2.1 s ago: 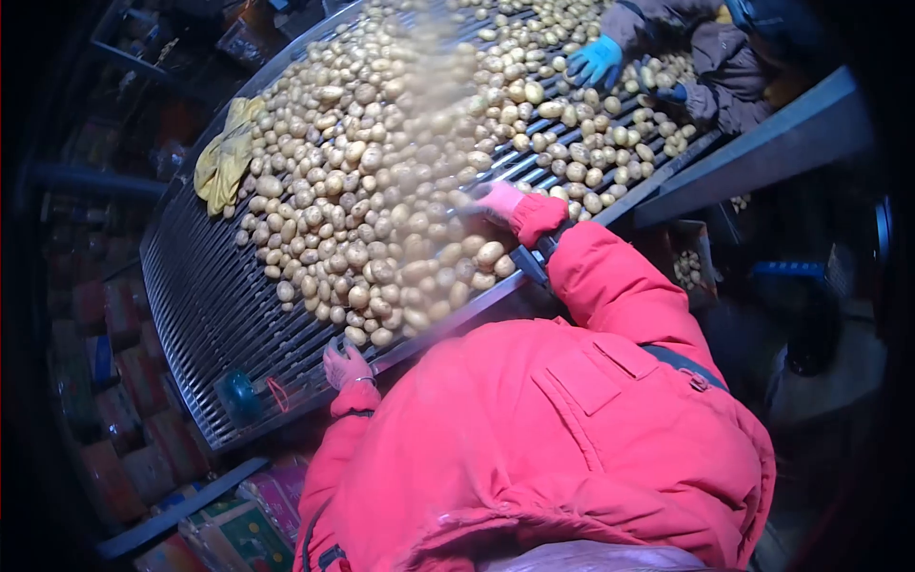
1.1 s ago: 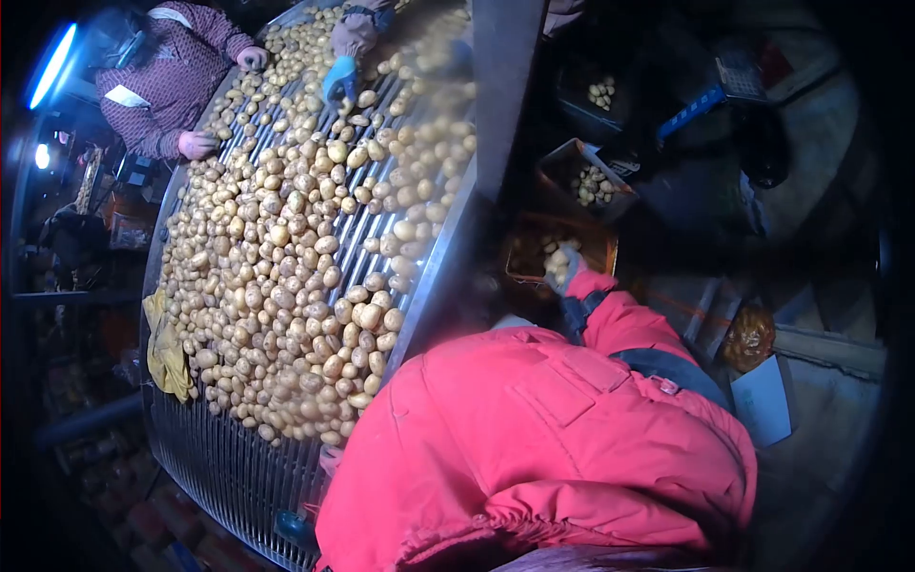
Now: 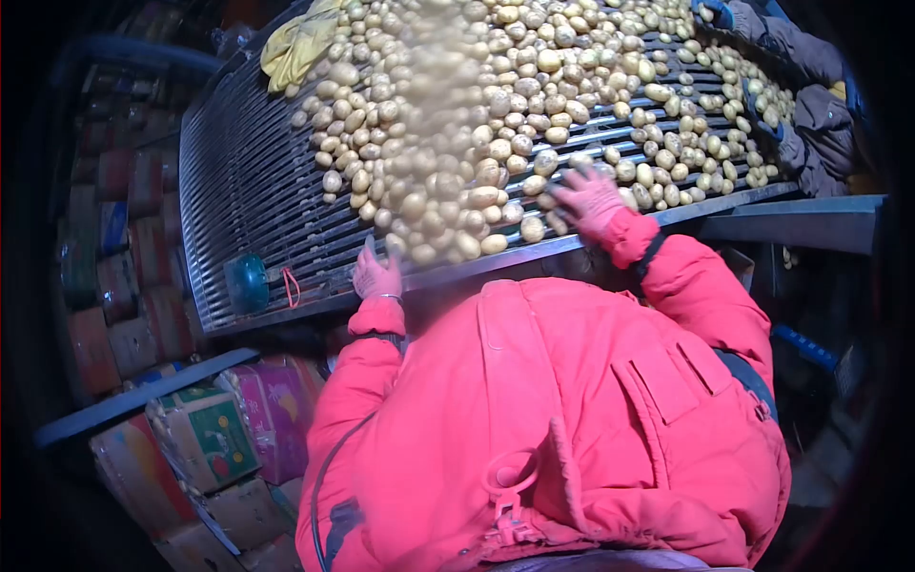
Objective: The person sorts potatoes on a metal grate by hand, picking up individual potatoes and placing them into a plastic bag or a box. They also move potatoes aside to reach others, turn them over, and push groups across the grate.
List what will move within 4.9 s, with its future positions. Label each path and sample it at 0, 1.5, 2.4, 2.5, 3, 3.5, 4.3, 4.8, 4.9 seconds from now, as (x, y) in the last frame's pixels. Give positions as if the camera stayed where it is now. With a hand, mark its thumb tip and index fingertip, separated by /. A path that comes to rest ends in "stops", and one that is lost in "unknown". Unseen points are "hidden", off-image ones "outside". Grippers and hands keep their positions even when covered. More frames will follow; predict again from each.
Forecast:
handful of yellow-green potatoes: hidden hidden hidden hidden (599, 157) (532, 216) (551, 213) (558, 222) (562, 226)
left hand: (396, 256)/(368, 239) (412, 255)/(392, 235) (408, 256)/(388, 238) (407, 256)/(388, 240) (466, 244)/(453, 214) (480, 223)/(475, 207) (530, 226)/(532, 200) (547, 200)/(541, 189) (551, 201)/(545, 192)
right hand: (563, 212)/(557, 191) (551, 213)/(542, 190) (574, 177)/(584, 154) (574, 182)/(580, 158) (583, 173)/(593, 151) (522, 231)/(541, 212) (539, 232)/(547, 205) (549, 241)/(566, 222) (551, 248)/(567, 223)

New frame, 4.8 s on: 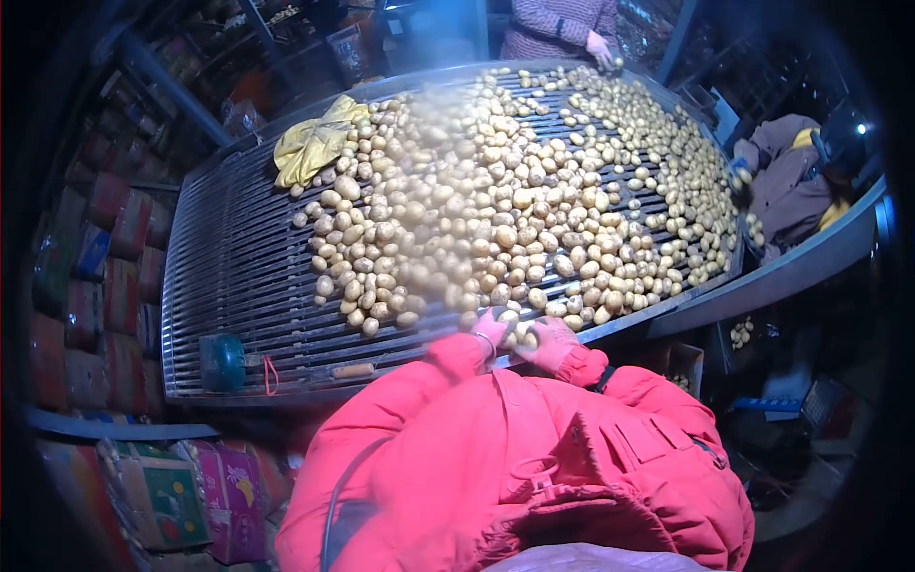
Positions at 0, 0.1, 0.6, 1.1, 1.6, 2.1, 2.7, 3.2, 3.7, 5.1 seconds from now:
handful of yellow-green potatoes: (526, 335) (529, 337) (527, 321) (536, 342) (519, 357) (575, 401) (652, 424) (662, 422) (773, 351) hidden
pair of tan potatoes: (506, 323) (510, 324) (507, 325) (504, 329) (486, 338) (529, 380) (610, 396) (660, 399) hidden hidden
left hand: (515, 318)/(510, 309) (518, 319)/(513, 312) (511, 332)/(511, 314) (511, 323)/(519, 307) (490, 323)/(507, 315) (538, 369)/(548, 363) (617, 405)/(618, 389) (658, 406)/(665, 397) (763, 346)/(762, 347) (547, 340)/(544, 332)
right hand: (519, 350)/(533, 335) (520, 356)/(533, 335) (514, 335)/(526, 310) (543, 321)/(527, 328) (517, 360)/(511, 337) (591, 398)/(576, 387) (669, 423)/(657, 412) (678, 423)/(669, 411) (779, 387)/(767, 379) (696, 384)/(688, 380)

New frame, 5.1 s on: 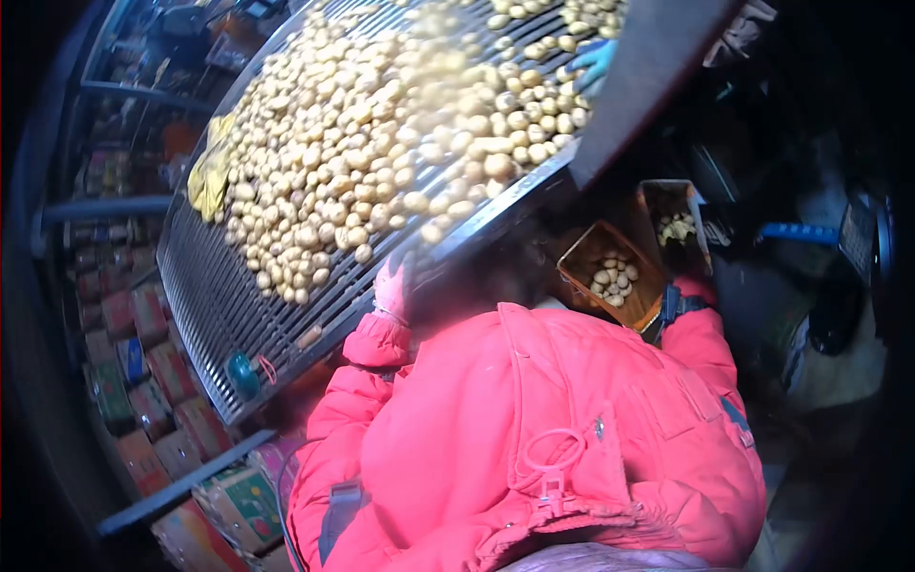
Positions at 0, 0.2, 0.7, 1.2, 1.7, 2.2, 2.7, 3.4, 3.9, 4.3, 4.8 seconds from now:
small greenish potato: hidden hidden hidden hidden hidden (395, 114) (356, 110) hidden hidden hidden hidden
group of yellow potatoes: hidden hidden hidden hidden hidden hidden hidden (276, 201) (309, 163) (380, 177) (398, 175)
cluster of yellow potatoes: hidden hidden hidden hidden hidden hidden hidden hidden (233, 201) (233, 201) (276, 217)
left hand: (409, 253)/(414, 243) (366, 278)/(366, 266) (307, 329)/(300, 322) (307, 334)/(292, 325) (309, 331)/(295, 323) (310, 330)/(298, 323) (313, 332)/(301, 324) (278, 215)/(261, 202) (299, 150)/(288, 140) (367, 199)/(358, 174) (274, 209)/(256, 214)
right hand: (675, 231)/(664, 227) (588, 211)/(582, 207) (492, 148)/(486, 119) (420, 165)/(416, 143) (407, 90)/(408, 75) (392, 105)/(399, 97) (367, 118)/(354, 104) (312, 200)/(311, 181) (395, 144)/(390, 133) (387, 152)/(385, 136) (471, 174)/(466, 160)

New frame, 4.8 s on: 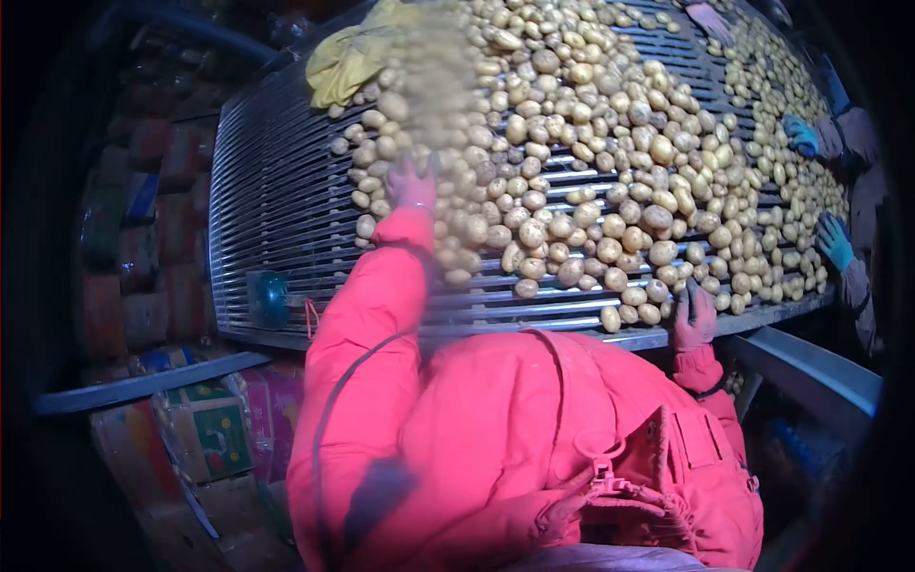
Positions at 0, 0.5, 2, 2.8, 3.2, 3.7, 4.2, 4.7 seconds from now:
cluster of yellow potatoes: (436, 172) (597, 180) (557, 197) hidden hidden hidden hidden hidden
oval pale potato: hidden hidden hidden (452, 238) (447, 202) hidden hidden hidden
small group of potatoes: hidden hidden (369, 172) (369, 172) (369, 172) (377, 169) (424, 149) (550, 117)
left hand: (439, 161)/(406, 149) (588, 212)/(585, 174) (433, 317)/(397, 264) (454, 248)/(446, 226) (441, 218)/(438, 180) (346, 170)/(321, 169) (409, 121)/(388, 107) (545, 108)/(534, 76)

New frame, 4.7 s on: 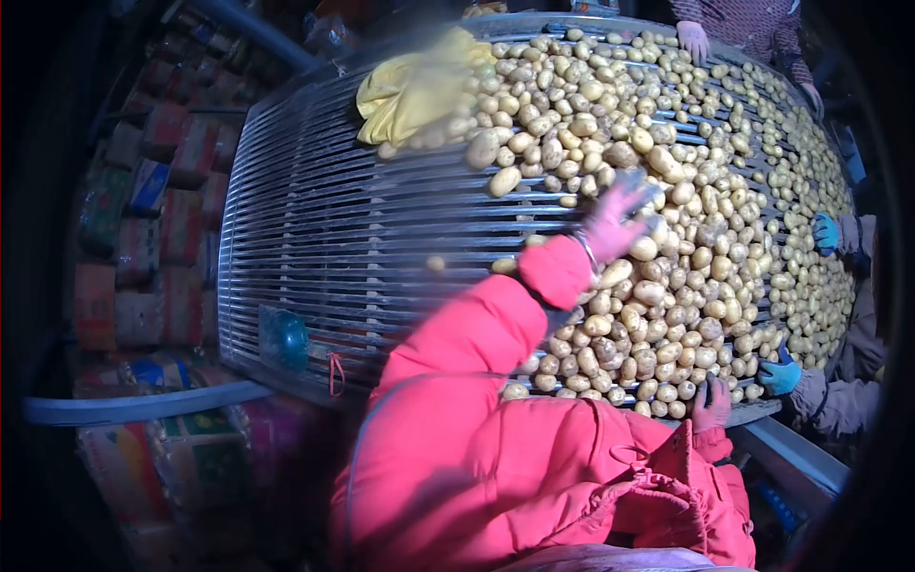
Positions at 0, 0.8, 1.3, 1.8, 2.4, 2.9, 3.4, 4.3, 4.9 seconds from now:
large oblong potato: (483, 149) (671, 230) (738, 432) (726, 517) (683, 563) outside outside hidden hidden
small round potato: hidden hidden (704, 413) (692, 511) (664, 556) outside outside (682, 531) hidden
left hand: (640, 219)/(634, 180) (654, 242)/(642, 192) (713, 384)/(711, 347) (703, 436)/(708, 418) (660, 427)/(689, 405) (662, 415)/(686, 391) (659, 427)/(682, 401) (562, 441)/(564, 426) (503, 408)/(488, 390)
right hand: (705, 387)/(711, 377) (707, 386)/(713, 378) (703, 413)/(720, 395) (712, 509)/(717, 480) (681, 556)/(682, 545) outside/(644, 568) outside (698, 530)/(695, 520) (751, 516)/(745, 508)

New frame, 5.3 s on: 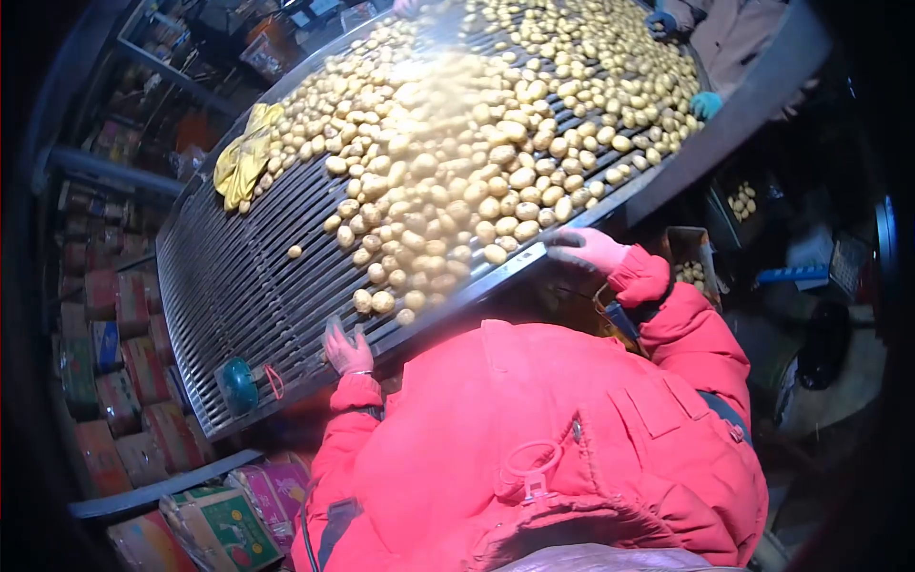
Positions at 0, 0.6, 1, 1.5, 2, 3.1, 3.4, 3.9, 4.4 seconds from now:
few yellow potatoes: hidden hidden hidden (391, 138) (399, 199) (461, 193) (457, 202) (454, 206) (463, 190)
pair of pale oval potatoes: hidden hidden hidden hidden hidden (393, 193) (382, 215) (415, 191) (411, 183)
left hand: (358, 330)/(333, 319) (356, 338)/(331, 326) (358, 338)/(336, 325) (358, 337)/(339, 327) (352, 326)/(336, 317) (400, 191)/(393, 183) (390, 216)/(387, 204) (423, 189)/(422, 196) (412, 161)/(427, 174)
right hand: (555, 253)/(547, 240) (481, 143)/(494, 126) (492, 161)/(495, 140) (387, 137)/(400, 126) (403, 204)/(400, 186) (460, 200)/(462, 181) (459, 209)/(455, 190) (457, 215)/(449, 200) (456, 192)/(452, 197)

